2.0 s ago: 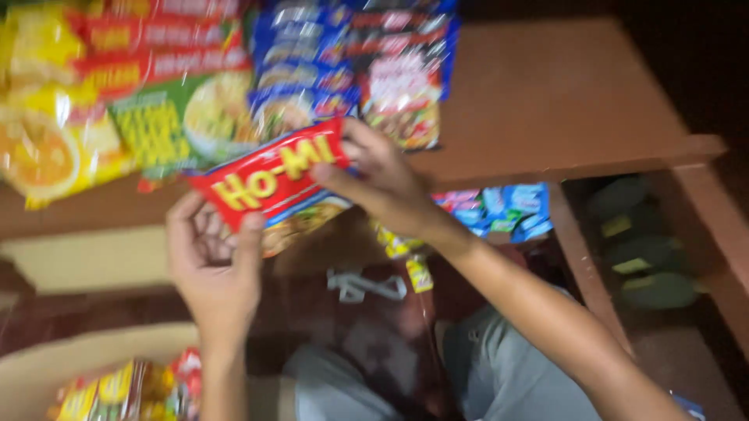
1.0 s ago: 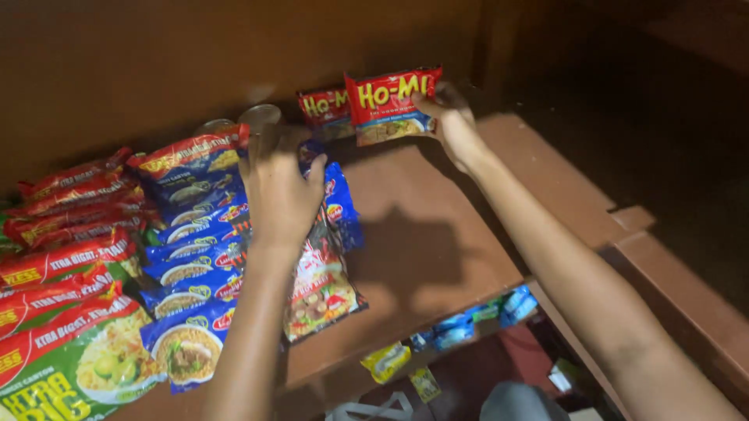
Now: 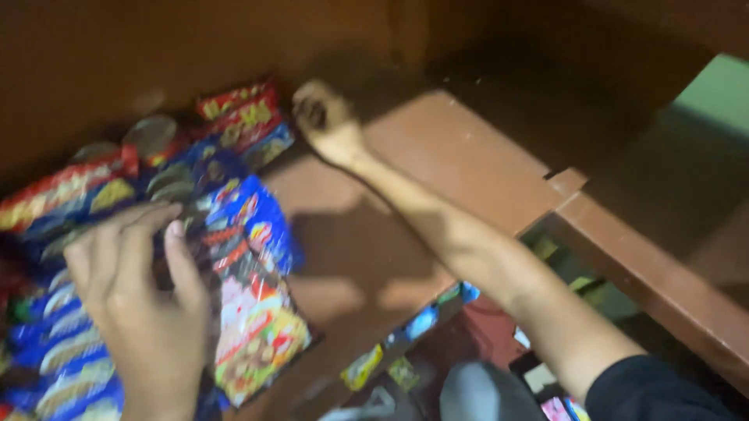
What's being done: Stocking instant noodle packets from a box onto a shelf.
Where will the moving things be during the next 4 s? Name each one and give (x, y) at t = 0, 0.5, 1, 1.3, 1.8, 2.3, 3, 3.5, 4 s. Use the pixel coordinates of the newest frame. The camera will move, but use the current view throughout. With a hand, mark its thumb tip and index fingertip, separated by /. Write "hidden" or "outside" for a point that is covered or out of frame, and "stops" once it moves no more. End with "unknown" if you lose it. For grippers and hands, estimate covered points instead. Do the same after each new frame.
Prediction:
left hand: (172, 239)/(175, 226) outside outside outside outside outside outside outside outside
right hand: (298, 110)/(297, 100) (188, 362)/(198, 352) outside outside outside outside outside outside outside

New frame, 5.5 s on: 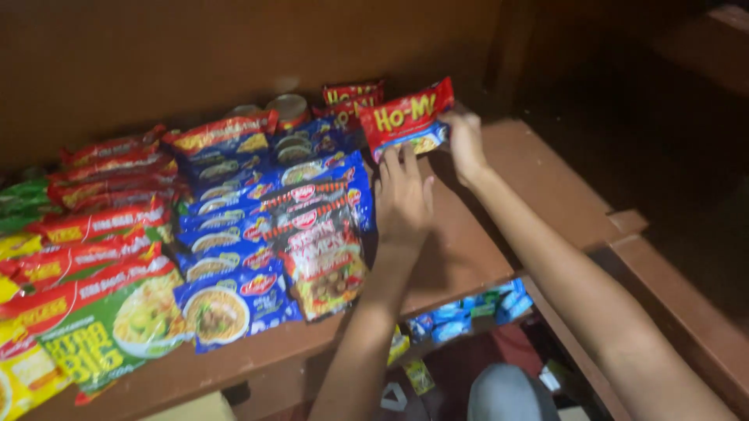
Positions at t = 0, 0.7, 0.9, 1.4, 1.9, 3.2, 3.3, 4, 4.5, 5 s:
red Ho-Mi noodle packet: (410, 123) (370, 131) stops
left hand: (433, 179)/(405, 143) (417, 173)/(380, 152) (415, 172)/(375, 146) (409, 177)/(376, 152) (412, 199)/(414, 178) outside outside outside outside outside
right hand: (444, 111)/(437, 110) (399, 131)/(398, 122) (392, 141)/(391, 123) (392, 140)/(394, 131) (420, 148)/(418, 145) outside outside outside outside outside

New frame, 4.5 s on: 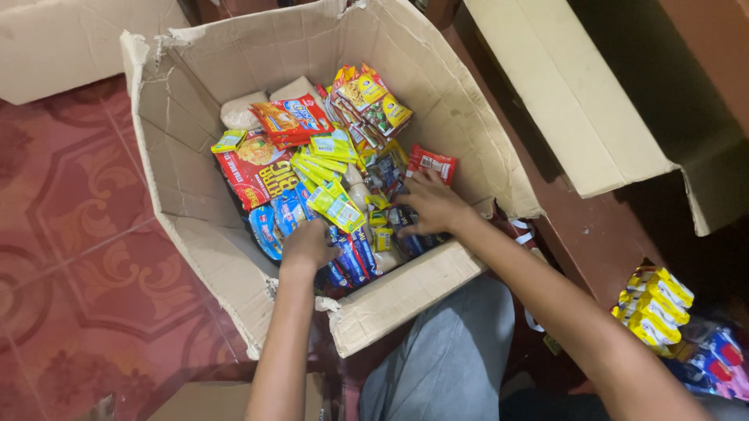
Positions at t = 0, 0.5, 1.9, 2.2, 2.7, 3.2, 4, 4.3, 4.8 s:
red Ho-Mi noodle packet: hidden hidden (377, 192) (379, 194) (456, 174) outside outside outside outside
left hand: (338, 254)/(327, 243) (348, 222)/(329, 230) (345, 195)/(349, 209) (360, 201)/(360, 191) (439, 185)/(437, 168) outside outside outside outside
right hand: (401, 233)/(396, 204) (389, 221)/(392, 193) (408, 164)/(388, 176) (408, 168)/(390, 179) (518, 159)/(483, 167) outside outside outside outside

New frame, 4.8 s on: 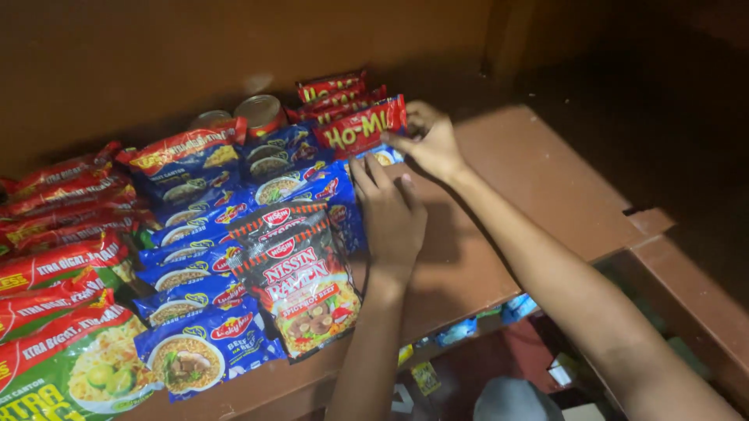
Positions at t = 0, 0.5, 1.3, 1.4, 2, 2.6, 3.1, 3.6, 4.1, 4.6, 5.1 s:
left hand: (405, 179)/(367, 156) (408, 177)/(368, 154) (277, 399)/(246, 372) outside outside outside outside outside outside outside outside
right hand: (386, 135)/(393, 120) (396, 144)/(392, 105) (314, 284)/(327, 273) (246, 360)/(266, 343) outside outside outside outside outside outside outside

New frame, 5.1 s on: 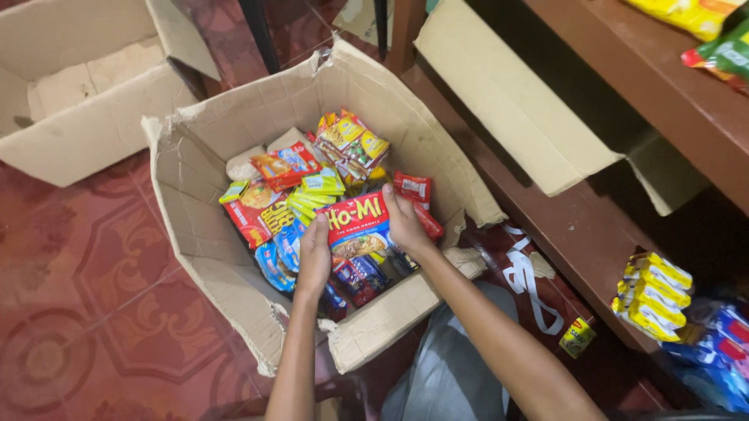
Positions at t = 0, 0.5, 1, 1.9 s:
red Ho-Mi noodle packet: (357, 226) (450, 201) outside outside
left hand: (319, 216)/(339, 216) (411, 182)/(427, 188) outside/(742, 167) outside
right hand: (390, 187)/(372, 205) (505, 163)/(470, 184) outside outside

